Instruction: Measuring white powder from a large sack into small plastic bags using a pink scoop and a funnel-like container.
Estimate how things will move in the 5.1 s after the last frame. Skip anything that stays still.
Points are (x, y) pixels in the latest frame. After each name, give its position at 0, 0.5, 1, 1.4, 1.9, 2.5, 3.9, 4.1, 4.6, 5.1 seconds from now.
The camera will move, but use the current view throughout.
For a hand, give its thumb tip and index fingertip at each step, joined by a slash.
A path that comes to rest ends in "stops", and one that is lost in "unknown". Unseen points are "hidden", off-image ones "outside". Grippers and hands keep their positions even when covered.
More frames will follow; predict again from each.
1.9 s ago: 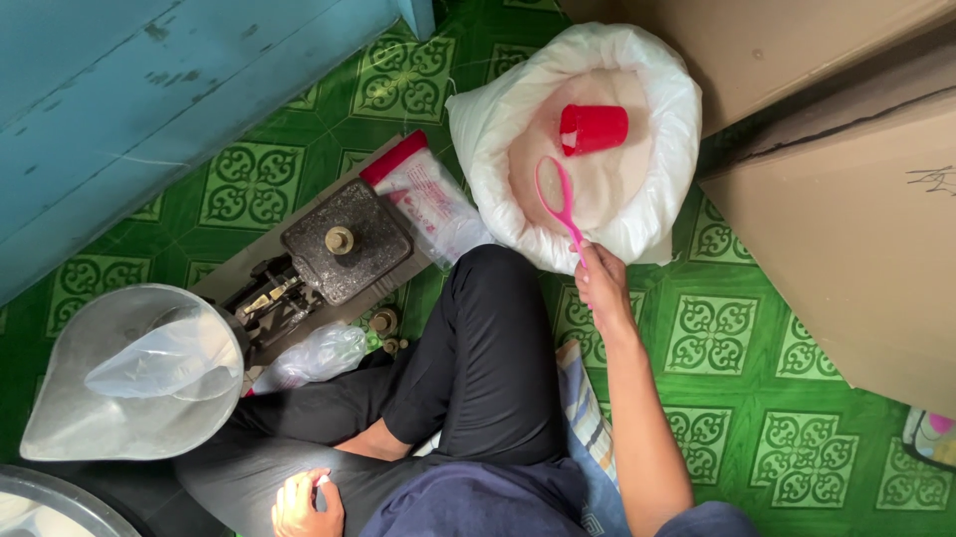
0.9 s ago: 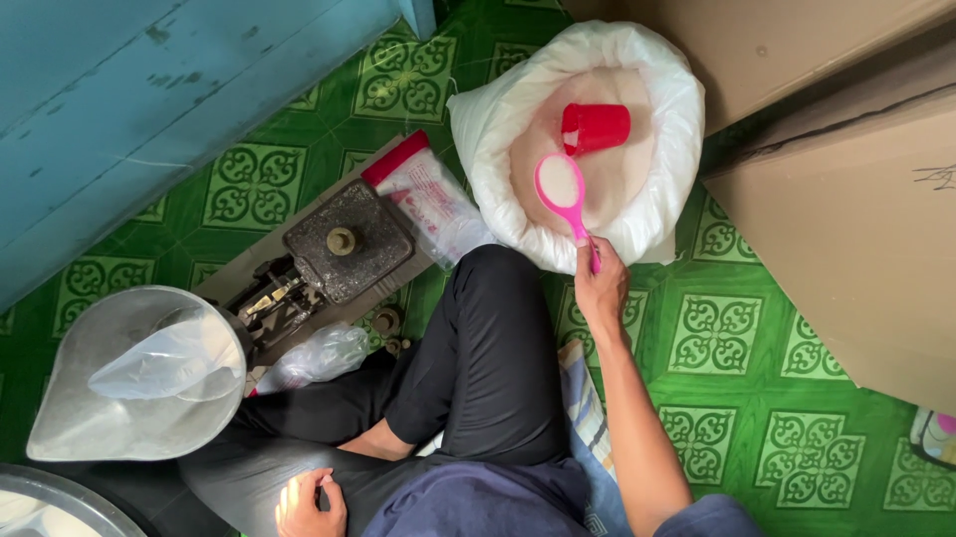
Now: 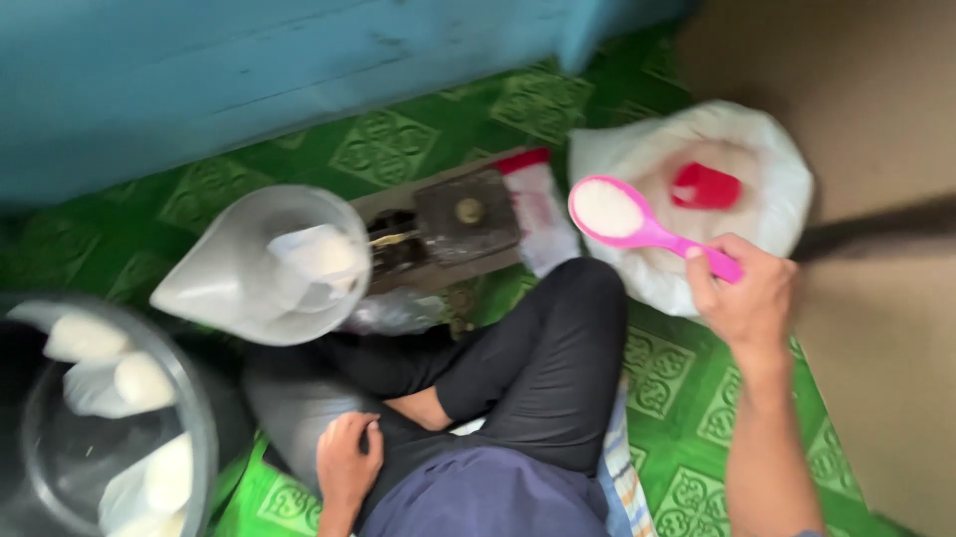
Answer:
pink plastic scoop: (645, 230) (457, 244) (400, 246) (386, 248) (361, 259) (354, 255) (349, 251) (348, 251) (342, 251) (337, 250)
left hand: (374, 428)/(374, 420) (364, 444)/(365, 436) (306, 318)/(290, 290) (313, 306)/(307, 301) (325, 305)/(331, 298) (310, 334)/(307, 318) (328, 423)/(329, 423) stops
right hand: (699, 256)/(707, 250) (509, 250)/(528, 241) (439, 245)/(458, 228) (423, 243)/(439, 224) (394, 256)/(401, 235) (385, 256)/(383, 232) (375, 249)/(383, 234) (375, 250)/(382, 233) (368, 250)/(376, 235) (365, 247)/(364, 225)

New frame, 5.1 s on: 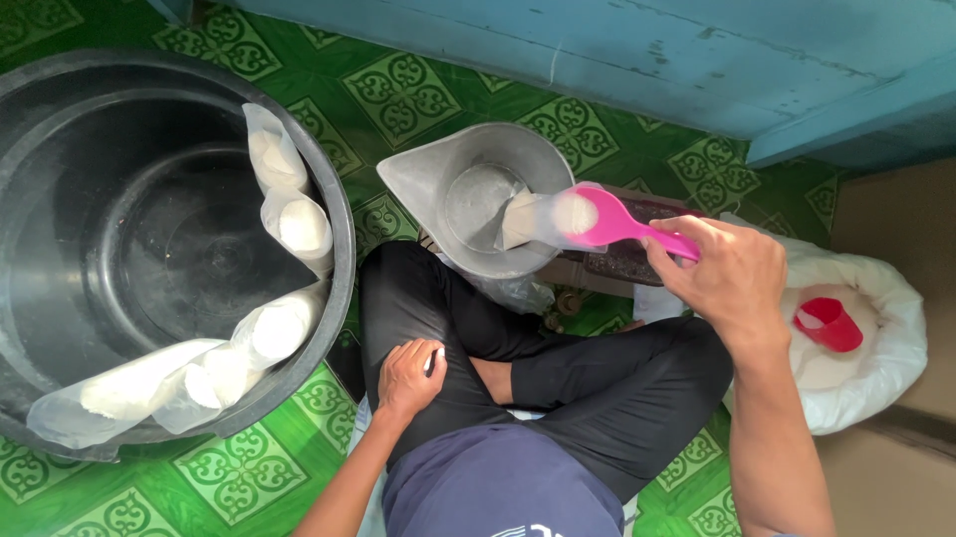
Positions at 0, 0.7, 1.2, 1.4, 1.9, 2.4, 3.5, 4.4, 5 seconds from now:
pink plastic scoop: (621, 225) (619, 224) (618, 228) (629, 231) (670, 246) (817, 296) (785, 366) (784, 373) (783, 374)
left hand: (438, 352)/(439, 348) (440, 351)/(440, 349) (444, 349)/(442, 352) (443, 349)/(443, 352) (439, 353)/(440, 353) (430, 356)/(434, 351) (413, 361)/(413, 355) (417, 360)/(418, 357) (425, 361)/(427, 357)
right hand: (658, 240)/(668, 221) (651, 240)/(658, 227) (641, 248)/(642, 249) (654, 253)/(652, 249) (693, 280)/(704, 258) (809, 343)/(802, 332) (766, 389)/(780, 379) (778, 402)/(763, 401) (773, 402)/(763, 395)

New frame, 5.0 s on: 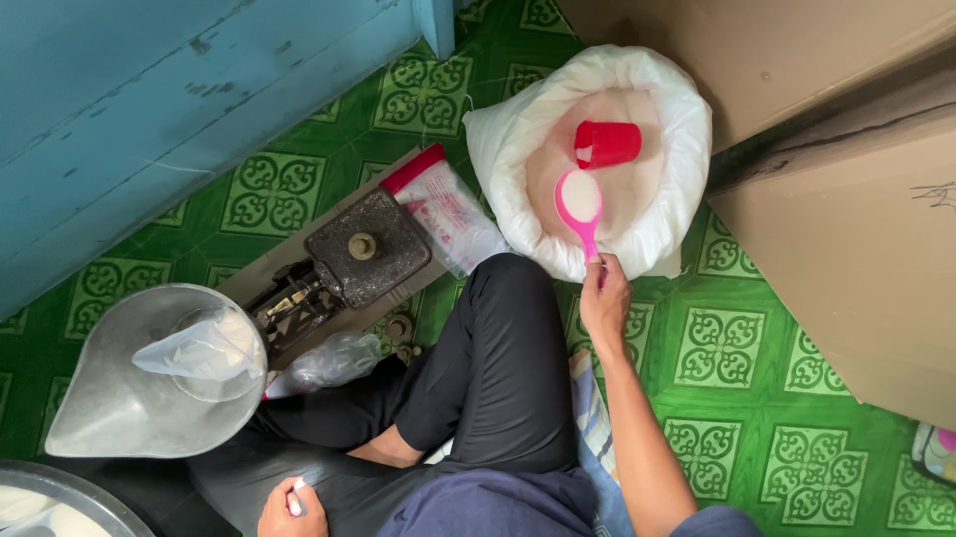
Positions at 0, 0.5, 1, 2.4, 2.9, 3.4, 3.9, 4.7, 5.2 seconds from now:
pink plastic scoop: (586, 227) (584, 230) (576, 201) (253, 342) (231, 346) (224, 343) stops
small clear plastic bag of powder: (200, 348) (200, 348) (200, 348) (214, 365) (216, 358) (207, 362) stops
left hand: (298, 490)/(298, 485) (299, 490)/(297, 486) (302, 486)/(298, 480) (186, 441)/(181, 439) (213, 420)/(216, 409) (208, 475)/(189, 457) (284, 510)/(287, 505) (275, 517)/(278, 514) (278, 515)/(279, 513)
right hand: (594, 262)/(589, 259) (594, 265)/(588, 263) (606, 229)/(606, 227) (284, 342)/(292, 310) (252, 342)/(273, 316) (243, 339)/(246, 317) (240, 333)/(246, 316) (238, 337)/(251, 311) (230, 339)/(245, 316)

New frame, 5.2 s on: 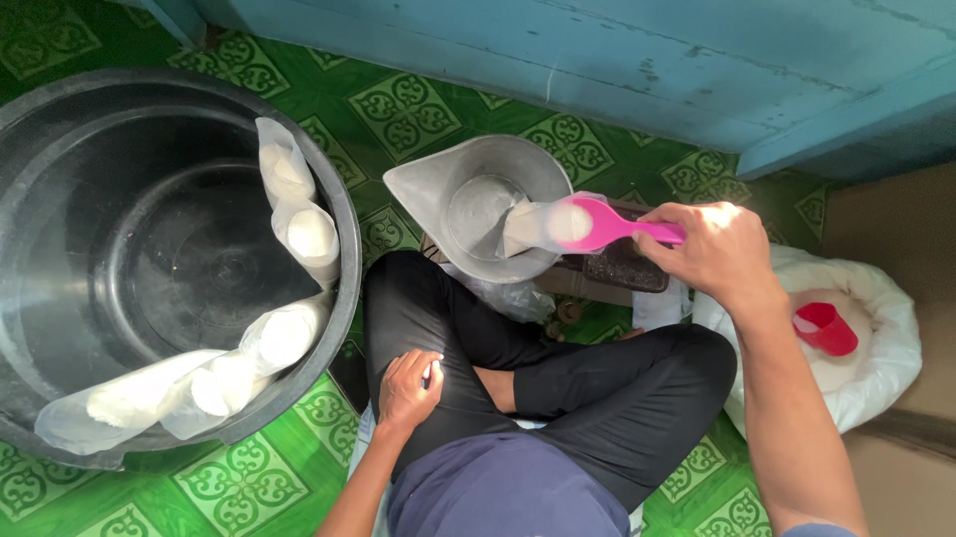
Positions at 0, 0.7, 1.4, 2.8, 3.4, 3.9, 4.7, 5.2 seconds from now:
pink plastic scoop: (612, 227) (614, 225) (619, 223) (795, 343) (789, 389) (785, 381) (780, 373) (769, 367)
left hand: (435, 361)/(441, 360) (435, 359)/(440, 358) (435, 358)/(441, 358) (418, 365)/(429, 358) (386, 367)/(393, 362) (386, 369)/(394, 363) stops
right hand: (641, 233)/(656, 228) (639, 232)/(657, 227) (631, 234)/(646, 236) (790, 373)/(798, 365) (764, 414)/(786, 400) (772, 406)/(789, 392) (777, 399)/(769, 384) (767, 396)/(756, 379)

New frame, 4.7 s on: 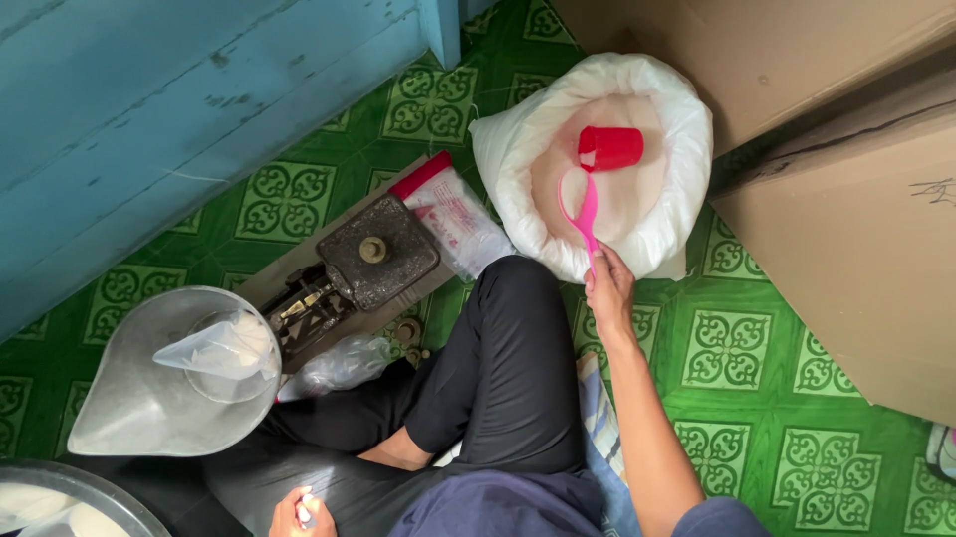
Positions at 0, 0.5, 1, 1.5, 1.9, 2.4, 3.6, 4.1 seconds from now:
pink plastic scoop: (584, 224) (572, 227) (575, 226) (581, 224) (555, 210) (335, 296) (282, 359) (321, 344)
small clear plastic bag of powder: (223, 348) (223, 348) (223, 348) (223, 348) (223, 348) (223, 348) (244, 362) (207, 376)
left hand: (310, 502)/(307, 493) (306, 503)/(306, 494) (305, 502)/(307, 492) (302, 500)/(305, 493) (316, 506)/(311, 492) (300, 522)/(294, 512) (212, 322)/(222, 309) (144, 425)/(145, 427)
right hand: (596, 253)/(588, 238) (588, 257)/(575, 244) (585, 256)/(587, 239) (599, 259)/(593, 242) (598, 239)/(594, 222) (422, 268)/(420, 253) (368, 308)/(366, 305) (402, 305)/(393, 302)

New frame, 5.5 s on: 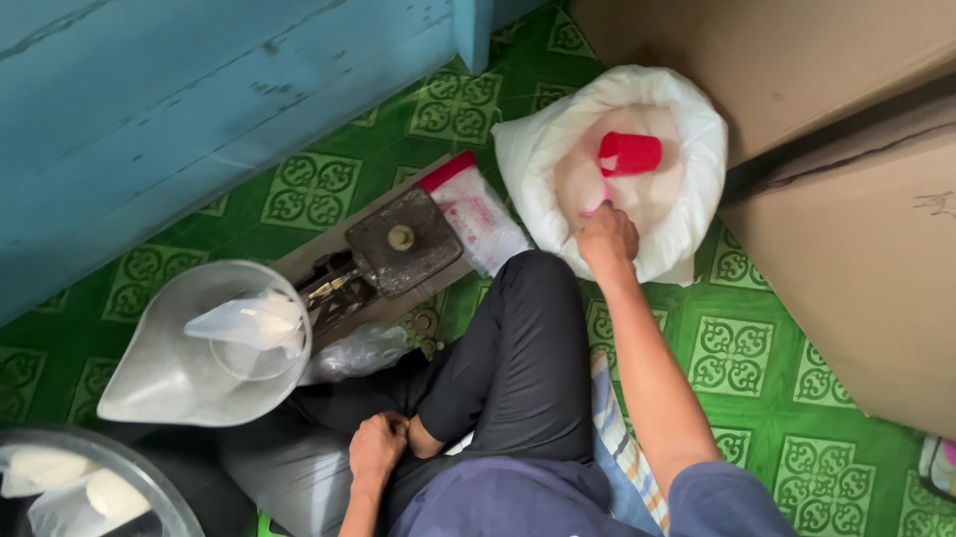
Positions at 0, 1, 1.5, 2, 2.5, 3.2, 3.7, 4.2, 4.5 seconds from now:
pink plastic scoop: (602, 203) (547, 259) stops
small clear plastic bag of powder: (251, 322) (280, 307) (255, 327) (263, 320) (263, 310) (273, 312) (244, 329) (294, 296) (298, 303)
left hand: (399, 429)/(401, 426) (254, 342)/(247, 339) (206, 362)/(204, 369) (221, 358)/(218, 358) (273, 349)/(259, 352) (282, 359)/(268, 360) (245, 332)/(215, 326) (266, 281)/(265, 266) (267, 295)/(263, 289)
right hand: (588, 228)/(599, 221) (313, 285)/(305, 262) (286, 274)/(291, 266) (300, 257)/(302, 253) (291, 279)/(284, 274) (278, 269)/(278, 263) (262, 295)/(250, 254) (292, 273)/(297, 256) (297, 294)/(294, 244)

